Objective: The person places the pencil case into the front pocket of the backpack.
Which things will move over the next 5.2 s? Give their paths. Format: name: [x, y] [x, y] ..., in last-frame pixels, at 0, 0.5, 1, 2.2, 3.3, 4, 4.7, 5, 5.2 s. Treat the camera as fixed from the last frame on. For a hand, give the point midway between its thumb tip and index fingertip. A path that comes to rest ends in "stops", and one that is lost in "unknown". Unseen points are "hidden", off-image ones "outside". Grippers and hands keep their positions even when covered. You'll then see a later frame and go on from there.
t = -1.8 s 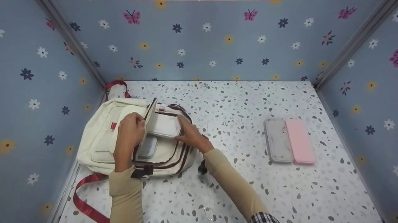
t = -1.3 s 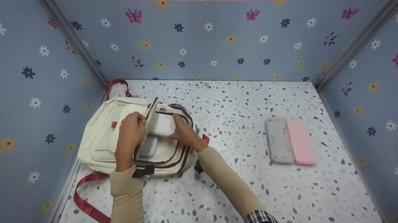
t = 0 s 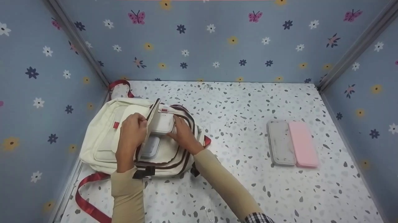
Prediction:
left hand: [141, 119] [142, 118] [143, 118] [137, 120] [135, 121] stops
right hand: [167, 121] [171, 122] [166, 123] [181, 123] [225, 127] [250, 133] [269, 142] [278, 147] [277, 149]

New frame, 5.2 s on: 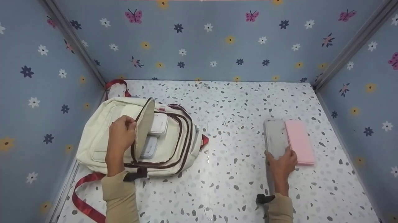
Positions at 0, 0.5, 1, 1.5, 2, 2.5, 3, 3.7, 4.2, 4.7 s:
grey patterned pencil case: [277, 139] [277, 140] [273, 137] [260, 130] [246, 127] [226, 128] [198, 138] [172, 149] [167, 149] [162, 147]
right hand: [274, 147] [273, 148] [273, 145] [262, 140] [251, 136] [234, 136] [210, 143] [184, 150] [181, 148] [171, 145]

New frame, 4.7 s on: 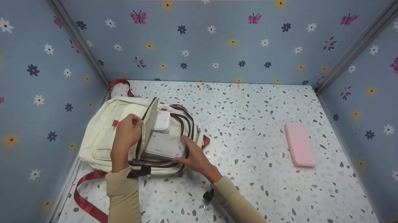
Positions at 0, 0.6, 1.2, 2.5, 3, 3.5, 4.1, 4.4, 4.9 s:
grey patterned pencil case: [164, 146] [157, 143] [155, 143] stops
right hand: [172, 145] [159, 141] [155, 140] [158, 143] [162, 140] [180, 132] [199, 129] [210, 130] [230, 133]

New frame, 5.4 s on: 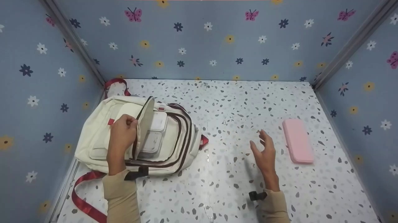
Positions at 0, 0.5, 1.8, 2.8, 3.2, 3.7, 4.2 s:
pink pencil case: [298, 141] [298, 141] [297, 140] [289, 131] [285, 127] [266, 120] [248, 119]
right hand: [252, 133] [276, 138] [299, 149] unknown

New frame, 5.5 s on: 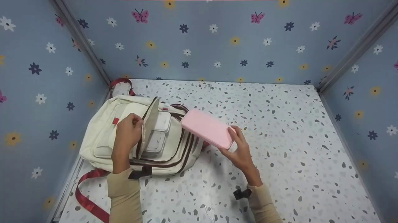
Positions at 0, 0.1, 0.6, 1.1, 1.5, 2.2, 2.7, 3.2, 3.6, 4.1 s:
pink pencil case: [208, 129] [204, 130] [186, 133] [177, 133] [173, 131] [164, 128] stops
left hand: [137, 118] [138, 118] [138, 118] [141, 117] [144, 117] [147, 117] [148, 117] [148, 117] [148, 116] [151, 116]
right hand: [218, 135] [215, 136] [198, 137] [189, 135] [182, 132] [165, 127] [159, 126] [165, 126] [168, 134] [168, 135]

